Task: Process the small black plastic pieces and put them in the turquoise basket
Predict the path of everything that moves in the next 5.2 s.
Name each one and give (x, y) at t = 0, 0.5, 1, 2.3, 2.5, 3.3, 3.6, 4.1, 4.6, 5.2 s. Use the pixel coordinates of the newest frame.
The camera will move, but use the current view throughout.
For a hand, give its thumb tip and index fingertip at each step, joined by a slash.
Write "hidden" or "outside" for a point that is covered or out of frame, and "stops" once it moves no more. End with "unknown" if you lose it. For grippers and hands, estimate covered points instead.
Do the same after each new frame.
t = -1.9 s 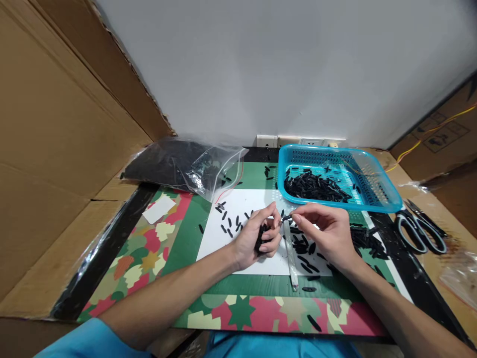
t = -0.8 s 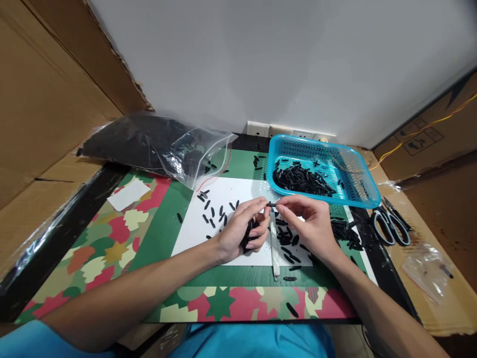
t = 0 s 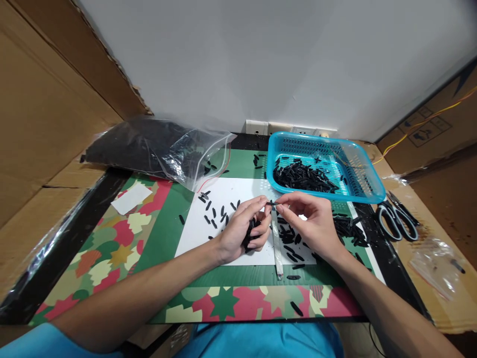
small black plastic piece: hidden hidden hidden hidden hidden hidden hidden hidden (264, 232) (279, 219)
left hand: (267, 198)/(267, 215) (269, 198)/(267, 213) (271, 201)/(266, 214) (258, 190)/(267, 209) (261, 192)/(269, 212) (258, 193)/(267, 177) (259, 194)/(265, 176) (259, 193)/(270, 185) (261, 209)/(268, 199) (256, 218)/(262, 208)
right hand: (278, 207)/(275, 206) (280, 206)/(277, 200) (280, 206)/(278, 203) (261, 226)/(260, 228) (260, 228)/(264, 232) (257, 238)/(273, 238) (257, 232)/(272, 239) (264, 223)/(262, 230) (270, 235)/(260, 239) (285, 220)/(281, 222)

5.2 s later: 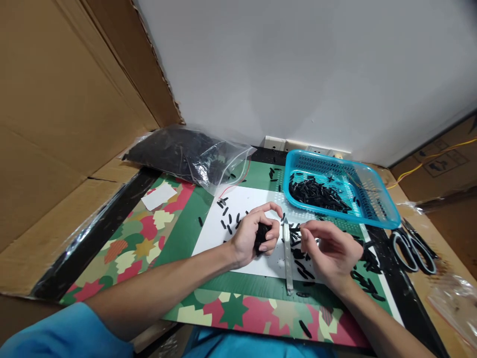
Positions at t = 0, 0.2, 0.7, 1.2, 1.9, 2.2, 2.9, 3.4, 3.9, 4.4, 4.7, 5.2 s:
white flat pointed tool: (288, 260) (288, 260) (288, 260) (288, 260) (288, 260) (288, 260) (351, 239) (344, 247) (345, 247) (341, 246) stops
handful of black plastic pieces: (261, 238) (263, 242) (269, 248) (270, 247) (268, 240) (267, 241) (268, 244) (269, 246) stops
small black plastic piece: (296, 229) (291, 225) (289, 221) (287, 220) (278, 216) (279, 217) (280, 220) stops
left hand: (273, 226)/(279, 216) (281, 221)/(286, 227) (289, 217)/(281, 234) (285, 213)/(281, 230) (281, 208)/(274, 222) (281, 207)/(274, 221) (283, 210)/(276, 222) (286, 212)/(277, 223) stops
right hand: (302, 230)/(298, 232) (299, 222)/(296, 224) (294, 218)/(291, 221) (293, 221)/(291, 222) (293, 229)/(282, 232) (288, 239)/(282, 240) (311, 222)/(312, 223) (307, 228)/(301, 229) (304, 228)/(299, 228) (302, 229)/(298, 229) (302, 229)/(296, 227) (303, 229)/(297, 224)

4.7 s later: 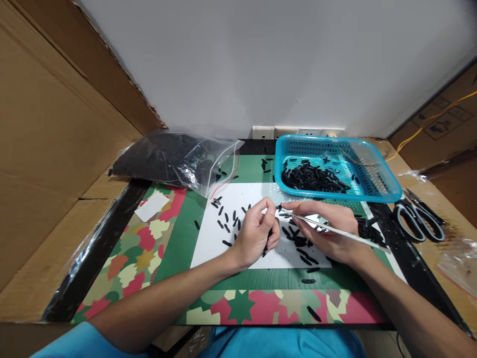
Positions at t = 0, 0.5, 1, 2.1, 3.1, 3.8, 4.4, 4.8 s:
white flat pointed tool: (335, 231) (337, 230) (334, 238) (318, 259) (321, 240) (280, 252) stops
small black plastic piece: (277, 215) (276, 215) (278, 215) (279, 214) hidden (282, 212) (289, 210) hidden
left hand: (279, 207)/(272, 219) (278, 206)/(272, 219) (280, 207)/(273, 220) (279, 206)/(275, 220) (278, 207)/(272, 218) (283, 209)/(277, 219) (287, 210)/(284, 222) (279, 204)/(283, 221)
right hand: (296, 220)/(290, 218) (297, 219)/(290, 215) (296, 222)/(294, 222) (292, 223)/(285, 228) (302, 210)/(294, 207) (296, 211)/(287, 205) (296, 210)/(291, 208) (310, 189)/(310, 183)

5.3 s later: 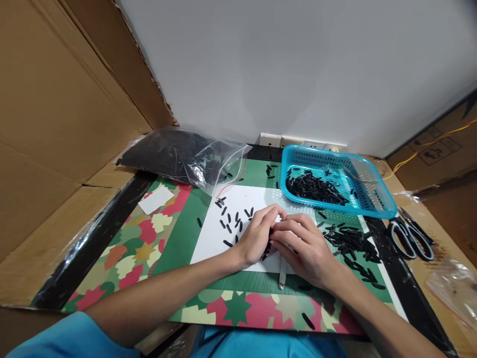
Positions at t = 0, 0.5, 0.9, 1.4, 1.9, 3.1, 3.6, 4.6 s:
left hand: (281, 206)/(285, 223) (284, 208)/(279, 228) (285, 211)/(279, 227) (281, 208)/(274, 224) (279, 208)/(272, 224) (282, 210)/(276, 223) stops
right hand: (276, 240)/(270, 241) (296, 217)/(290, 217) (295, 215)/(289, 218) (290, 216)/(285, 217) (289, 216)/(284, 218) (289, 218)/(286, 221) (290, 217)/(288, 224) (290, 219)/(286, 226)

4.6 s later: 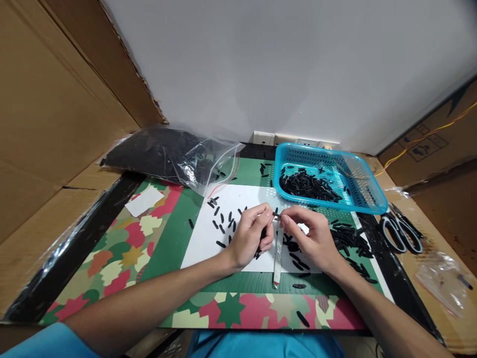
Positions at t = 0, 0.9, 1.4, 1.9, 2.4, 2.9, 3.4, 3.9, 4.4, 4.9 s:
small black plastic piece: (277, 215) (282, 217) (284, 218) (284, 217) (286, 222) (283, 221) stops
left hand: (275, 208)/(269, 226) (285, 214)/(279, 223) (285, 214)/(282, 224) (286, 215)/(282, 223) (287, 220)/(283, 227) (284, 216)/(281, 226) (284, 213)/(281, 223) (287, 217)/(280, 224) (286, 214)/(279, 224) (284, 211)/(278, 221)
right hand: (283, 218)/(280, 225) (284, 221)/(285, 236) (284, 217)/(286, 224) (284, 218)/(285, 229) (288, 223)/(289, 239) (284, 222)/(281, 232) (285, 218)/(288, 233) stops

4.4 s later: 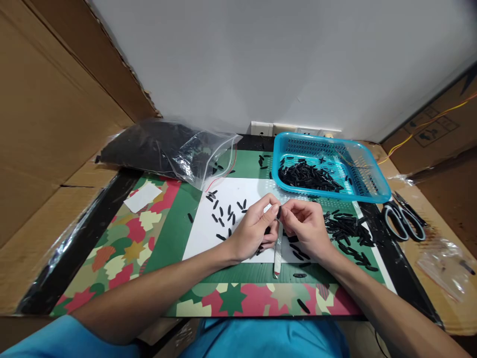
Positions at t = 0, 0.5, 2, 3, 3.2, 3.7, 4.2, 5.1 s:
left hand: (283, 206)/(277, 216) (281, 203)/(276, 213) (268, 196)/(274, 208) (273, 200)/(273, 207) stops
right hand: (278, 209)/(282, 222) (281, 208)/(284, 222) (311, 189)/(307, 188) (277, 214)/(273, 217) (281, 210)/(279, 212) (283, 207)/(279, 204) (282, 210)/(279, 206) (283, 208)/(281, 216)

